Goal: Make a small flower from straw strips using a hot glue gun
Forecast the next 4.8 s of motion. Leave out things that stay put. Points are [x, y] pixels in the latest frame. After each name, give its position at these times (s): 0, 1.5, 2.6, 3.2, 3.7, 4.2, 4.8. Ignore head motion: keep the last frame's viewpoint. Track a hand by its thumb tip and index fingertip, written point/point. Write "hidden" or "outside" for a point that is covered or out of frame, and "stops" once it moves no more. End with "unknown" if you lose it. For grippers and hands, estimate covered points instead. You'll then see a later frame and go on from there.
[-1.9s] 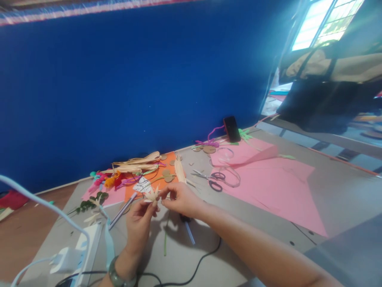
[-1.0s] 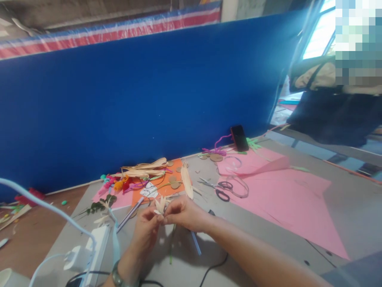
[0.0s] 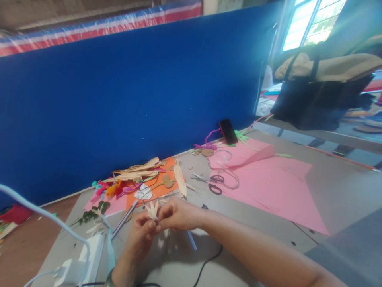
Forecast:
small straw flower on a stem: [153, 211] [153, 205] [154, 207] [155, 207] [153, 205] stops
left hand: [154, 221]/[153, 222] [153, 211]/[152, 217] [155, 214]/[153, 221] [156, 213]/[156, 221] [154, 213]/[153, 220] [157, 212]/[158, 216] [157, 212]/[157, 215]
right hand: [155, 231]/[161, 231] [154, 211]/[158, 212] [157, 214]/[160, 214] [156, 213]/[160, 214] [155, 213]/[158, 213] [155, 207]/[157, 214] [160, 206]/[160, 212]

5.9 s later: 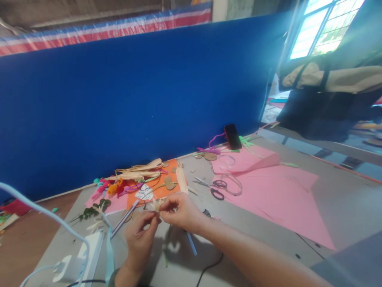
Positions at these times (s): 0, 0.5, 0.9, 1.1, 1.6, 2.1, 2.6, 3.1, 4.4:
black hot glue gun: [206, 214] [206, 214] [206, 214] [206, 214] [206, 214] [206, 214] [183, 223] [180, 204] [174, 211]
left hand: [157, 217]/[157, 217] [156, 217]/[157, 216] [158, 215]/[158, 218] [158, 214]/[158, 218] [158, 213]/[159, 219] [158, 209]/[158, 214] [155, 207]/[156, 211] [159, 206]/[163, 210] [161, 207]/[164, 211]
right hand: [162, 213]/[161, 215] [158, 214]/[160, 216] [159, 215]/[159, 216] [160, 215]/[159, 216] [163, 212]/[160, 217] [177, 201]/[172, 202] [202, 220]/[191, 215] [182, 211]/[186, 212] [179, 215]/[186, 220]

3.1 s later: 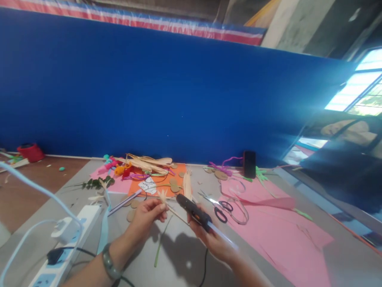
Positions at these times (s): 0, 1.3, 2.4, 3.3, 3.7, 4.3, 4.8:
black hot glue gun: [194, 211] [184, 215] stops
right hand: [191, 218]/[192, 220] [184, 220]/[189, 228] stops

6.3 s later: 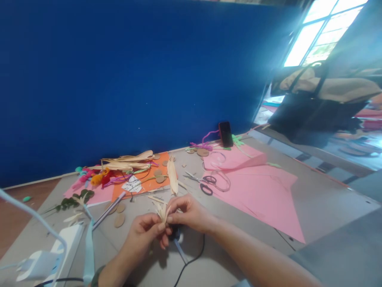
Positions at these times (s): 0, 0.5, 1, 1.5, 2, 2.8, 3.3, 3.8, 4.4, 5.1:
small straw flower on a stem: [162, 212] [162, 211] [159, 211] [160, 215] [158, 216] [159, 215] [159, 215] [158, 214] [156, 214] [155, 217]
left hand: [165, 222]/[166, 232] [165, 220]/[166, 231] [163, 220]/[161, 231] [163, 223]/[162, 236] [160, 224]/[161, 236] [157, 223]/[160, 234] [157, 223]/[160, 233] [158, 222]/[159, 232] [155, 221]/[157, 231] [153, 223]/[156, 228]

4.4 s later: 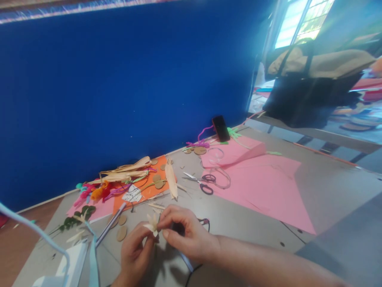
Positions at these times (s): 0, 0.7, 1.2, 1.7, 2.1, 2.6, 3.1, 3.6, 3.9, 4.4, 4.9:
small straw flower on a stem: [152, 225] [151, 228] [148, 225] [146, 228] [145, 225] [144, 221] [147, 224] [146, 226] [147, 228] [133, 201] [126, 196]
left hand: [153, 231]/[155, 242] [152, 233]/[154, 239] [153, 230]/[156, 239] [152, 231]/[155, 230] [150, 230]/[154, 232] [151, 228]/[151, 230] [155, 232]/[155, 232] [152, 231]/[151, 240] [154, 230]/[151, 241] [139, 207]/[139, 215] [133, 202]/[133, 202]
right hand: [165, 232]/[158, 232] [162, 236]/[157, 233] [166, 231]/[155, 229] [172, 230]/[163, 213] [180, 206]/[181, 221] [155, 236]/[157, 230] [158, 230]/[159, 233] [158, 231]/[158, 235] [158, 230]/[159, 233] [176, 190]/[174, 186] [158, 211]/[158, 211]

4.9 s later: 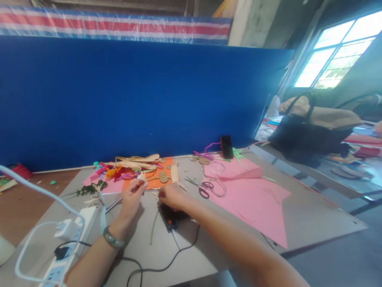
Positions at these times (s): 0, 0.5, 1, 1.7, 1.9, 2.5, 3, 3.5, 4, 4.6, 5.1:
small straw flower on a stem: [143, 178] [145, 183] [142, 180] [151, 185] [152, 187] [157, 195] [155, 199] [156, 199] [155, 200] [155, 201] [154, 203]
left hand: [147, 183]/[146, 185] [149, 187]/[147, 191] [146, 185]/[145, 186] [154, 191]/[152, 195] [154, 193]/[153, 196] [157, 200]/[157, 201] [157, 202]/[156, 201] [158, 202]/[155, 206] [158, 203]/[157, 204] [156, 203]/[156, 205] [155, 204]/[155, 203]
right hand: [162, 198]/[161, 199] [159, 197]/[161, 195] [161, 195]/[161, 196] [168, 185]/[169, 185] [171, 188]/[170, 188] [164, 191]/[163, 196] [161, 196]/[162, 201] [162, 195]/[162, 201] [162, 195]/[162, 202] [161, 195]/[161, 202] [162, 201]/[159, 200]

